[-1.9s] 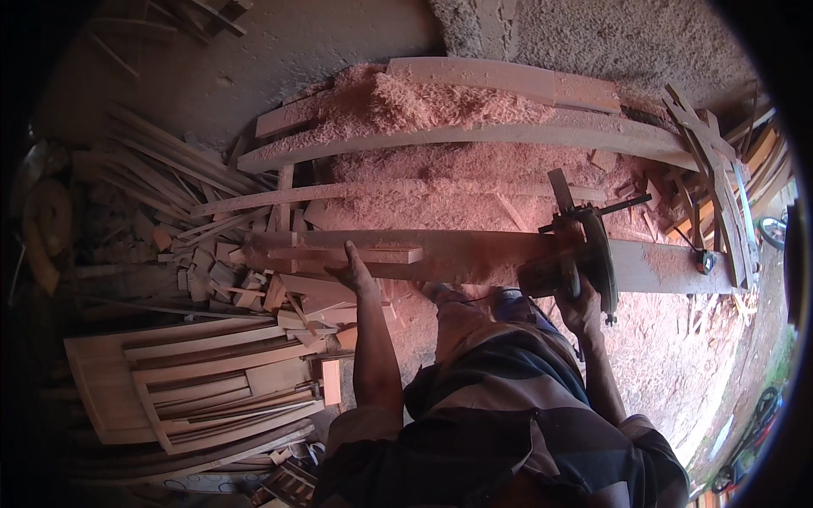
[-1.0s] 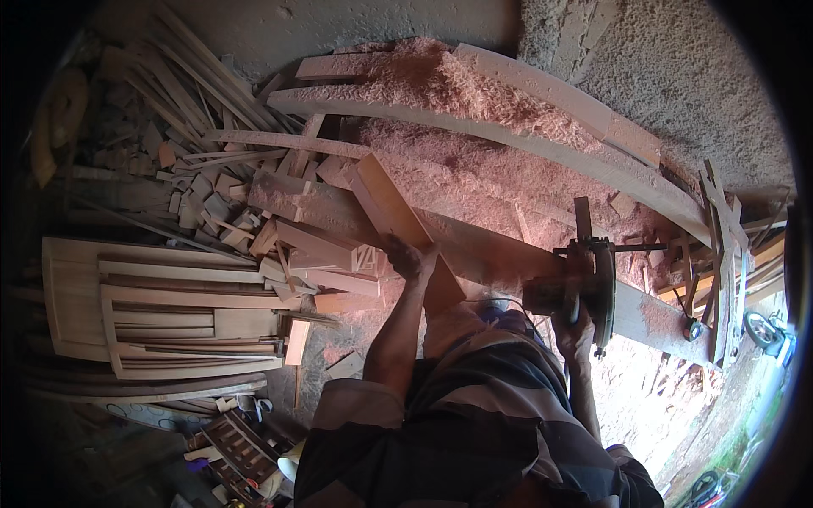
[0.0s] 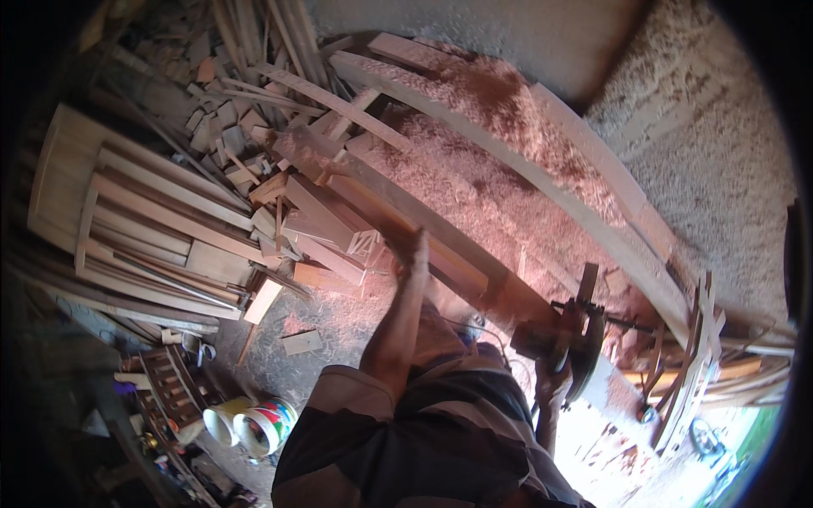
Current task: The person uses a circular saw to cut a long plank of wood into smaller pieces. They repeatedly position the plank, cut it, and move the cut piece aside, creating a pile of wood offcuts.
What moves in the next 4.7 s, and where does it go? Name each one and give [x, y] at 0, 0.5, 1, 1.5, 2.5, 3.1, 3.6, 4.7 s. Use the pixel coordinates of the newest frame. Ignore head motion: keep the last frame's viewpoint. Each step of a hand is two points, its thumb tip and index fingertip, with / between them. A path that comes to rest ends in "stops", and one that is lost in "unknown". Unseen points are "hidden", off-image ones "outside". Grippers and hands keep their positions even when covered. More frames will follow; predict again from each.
circular saw with guide fence: [569, 343] [570, 339] [576, 341] [505, 292] [448, 286] [441, 275] [433, 267] [382, 225]
short reddish wooden board: [406, 236] [398, 225] [382, 207] [377, 205] [371, 200] [369, 196] [365, 193] [352, 188]
left hand: [424, 230]/[385, 226] [421, 232]/[388, 223] [396, 204]/[368, 201] [381, 224]/[363, 186] [398, 247]/[407, 211] [392, 244]/[406, 210] [385, 241]/[401, 210] [349, 209]/[362, 181]
right hand: [540, 360]/[557, 348] [543, 359]/[556, 347] [559, 361]/[570, 341] [503, 353]/[511, 326] [447, 331]/[452, 300] [449, 323]/[449, 293] [440, 313]/[438, 287] [385, 266]/[385, 239]

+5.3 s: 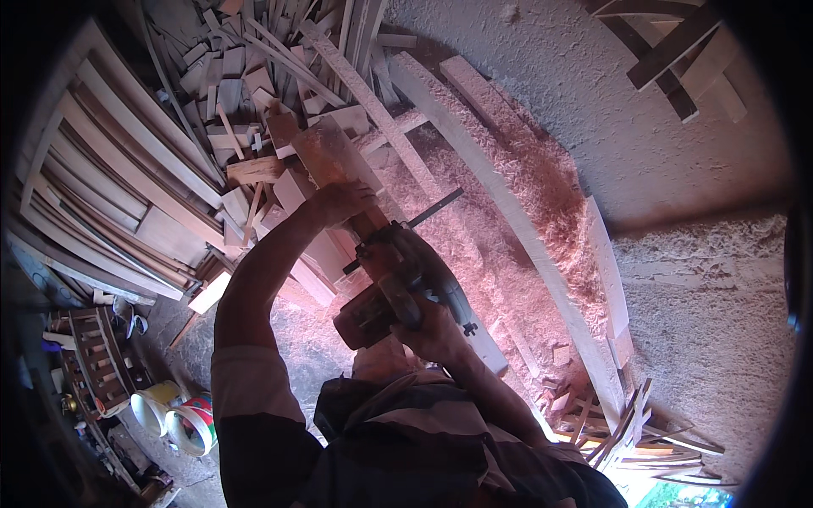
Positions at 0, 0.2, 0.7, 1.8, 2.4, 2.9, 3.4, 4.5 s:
circular saw with guide fence: [400, 279] [390, 265] [374, 230] [351, 192] [311, 140] [481, 247] [549, 404] [542, 430]
short reddish wooden board: [363, 213] [359, 208] [340, 207] [340, 207] [340, 207] [340, 207] [340, 207] [367, 243]
left hand: [346, 229]/[376, 201] [341, 218]/[360, 180] [311, 273]/[327, 266] [283, 229]/[304, 217] [246, 186]/[262, 172] [403, 262]/[405, 246] [491, 408]/[501, 377] [422, 289]/[397, 274]
right hand: [396, 328]/[399, 295] [382, 312]/[388, 280] [358, 276]/[365, 251] [327, 226]/[332, 211] [297, 177]/[301, 154] [464, 282]/[478, 257] [527, 419]/[540, 410] [511, 432]/[530, 423]

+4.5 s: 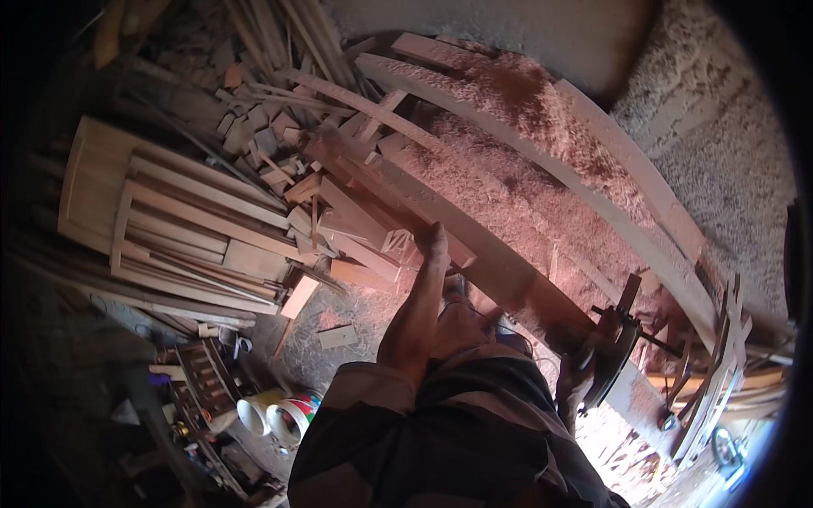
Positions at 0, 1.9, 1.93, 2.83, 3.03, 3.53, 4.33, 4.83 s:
short reddish wooden board: [417, 216] hidden hidden hidden hidden [360, 295] stops
short reddish wooden board: [619, 146] [619, 146] [619, 146] [615, 145] [605, 151] [558, 175] [440, 210] [431, 216]
left hand: [438, 223]/[419, 219] [635, 204]/[630, 212] [640, 205]/[634, 213] [639, 195]/[638, 200] [613, 199]/[609, 207] [539, 194]/[533, 203] [468, 253]/[428, 234] [453, 242]/[422, 222]
right hand: [564, 357]/[588, 345] [550, 354]/[569, 346] [547, 354]/[566, 346] [548, 354]/[568, 343] [551, 350]/[571, 341] [553, 352]/[578, 342] [564, 351]/[589, 343] [564, 349]/[586, 339]

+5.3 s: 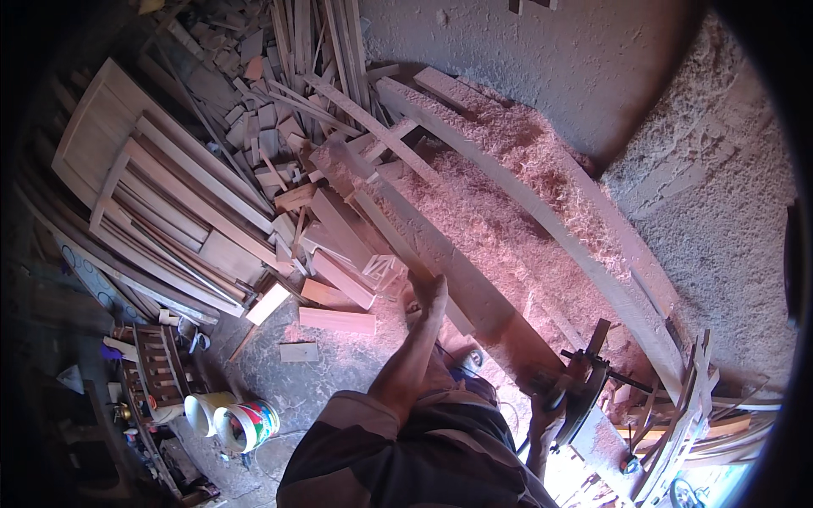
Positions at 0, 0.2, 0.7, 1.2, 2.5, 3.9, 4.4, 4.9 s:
circular saw with guide fence: [569, 394] [570, 392] [572, 394] [552, 363] [467, 318] [449, 299] [427, 275] [420, 267]
short reddish wooden board: [414, 259] [414, 257] [404, 230] [404, 228] [395, 225] [384, 214] [377, 207] [375, 202]
left hand: [438, 276]/[413, 265] [432, 263]/[403, 253] [421, 230]/[392, 228] [409, 242]/[384, 211] [417, 261]/[432, 239] [405, 248]/[420, 228] [388, 240]/[404, 213] [382, 236]/[398, 209]
right hand: [535, 395]/[558, 387] [536, 397]/[557, 387] [537, 401]/[558, 393] [538, 397]/[551, 382] [464, 362]/[468, 334] [452, 343]/[455, 319] [432, 317]/[433, 293] [423, 309]/[426, 288]

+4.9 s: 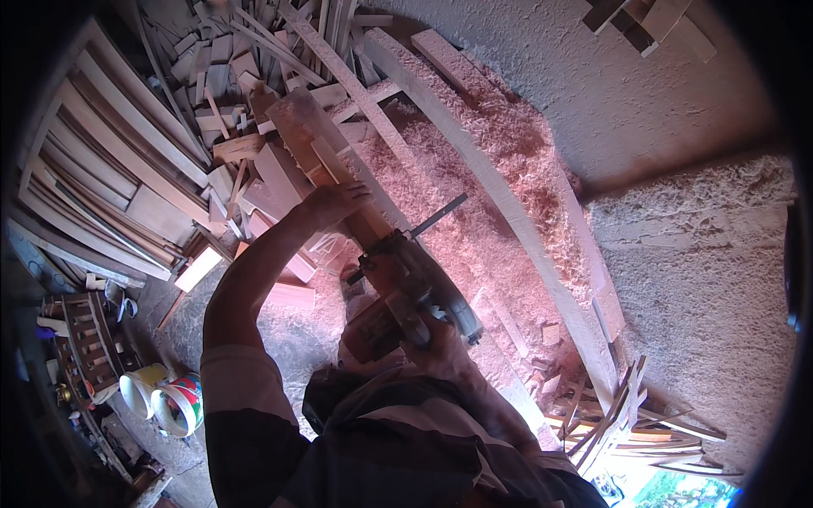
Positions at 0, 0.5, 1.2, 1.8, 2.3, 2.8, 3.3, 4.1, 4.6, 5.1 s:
circular saw with guide fence: [404, 290] [393, 268] [374, 246] [352, 217] [335, 189] [325, 170] [317, 159] [305, 144] [273, 95] [489, 267]
short reddish wooden board: [356, 199] [352, 190] [339, 174] [316, 116] stops
left hand: [345, 224]/[370, 197] [337, 213]/[361, 185] [324, 195]/[333, 160] [290, 258]/[310, 249] [271, 228]/[298, 214] [260, 208]/[286, 195] [255, 195]/[277, 183] [239, 177]/[262, 169] [204, 154]/[220, 135] [408, 270]/[413, 255]
right hand: [406, 341]/[408, 314] [386, 320]/[391, 293] [363, 291]/[371, 266] [335, 261]/[344, 236] [316, 229]/[323, 210] [302, 206]/[308, 187] [293, 196]/[301, 178] [272, 166]/[282, 156] [249, 138]/[253, 112] [463, 307]/[478, 291]

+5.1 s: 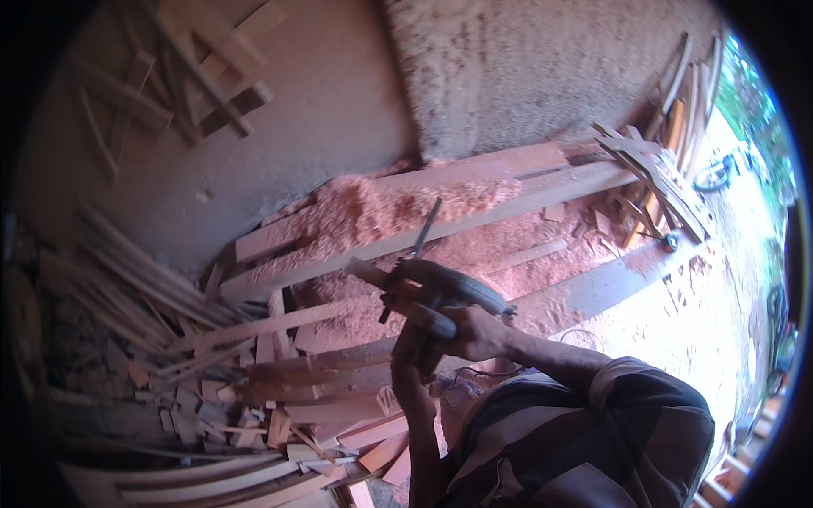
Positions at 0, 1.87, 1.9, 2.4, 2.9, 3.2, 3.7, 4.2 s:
circular saw with guide fence: [429, 302] [590, 289] [589, 288] stops
short reddish wooden board: [349, 364] [420, 356] [422, 354] [426, 353] [412, 338] [413, 356] [394, 353] [370, 361]
left hand: [409, 367]/[404, 353] [444, 360]/[410, 353] [449, 361]/[418, 347] [403, 381]/[385, 407] [394, 327]/[369, 364] [411, 345]/[388, 376] [384, 353]/[360, 379] [360, 354]/[338, 381]
right hand: [442, 349]/[438, 328] [576, 321]/[579, 297] [577, 322]/[580, 297] [575, 318]/[581, 296] [576, 316]/[580, 295] [577, 317]/[579, 293] [580, 315]/[581, 292] [591, 311]/[588, 297]

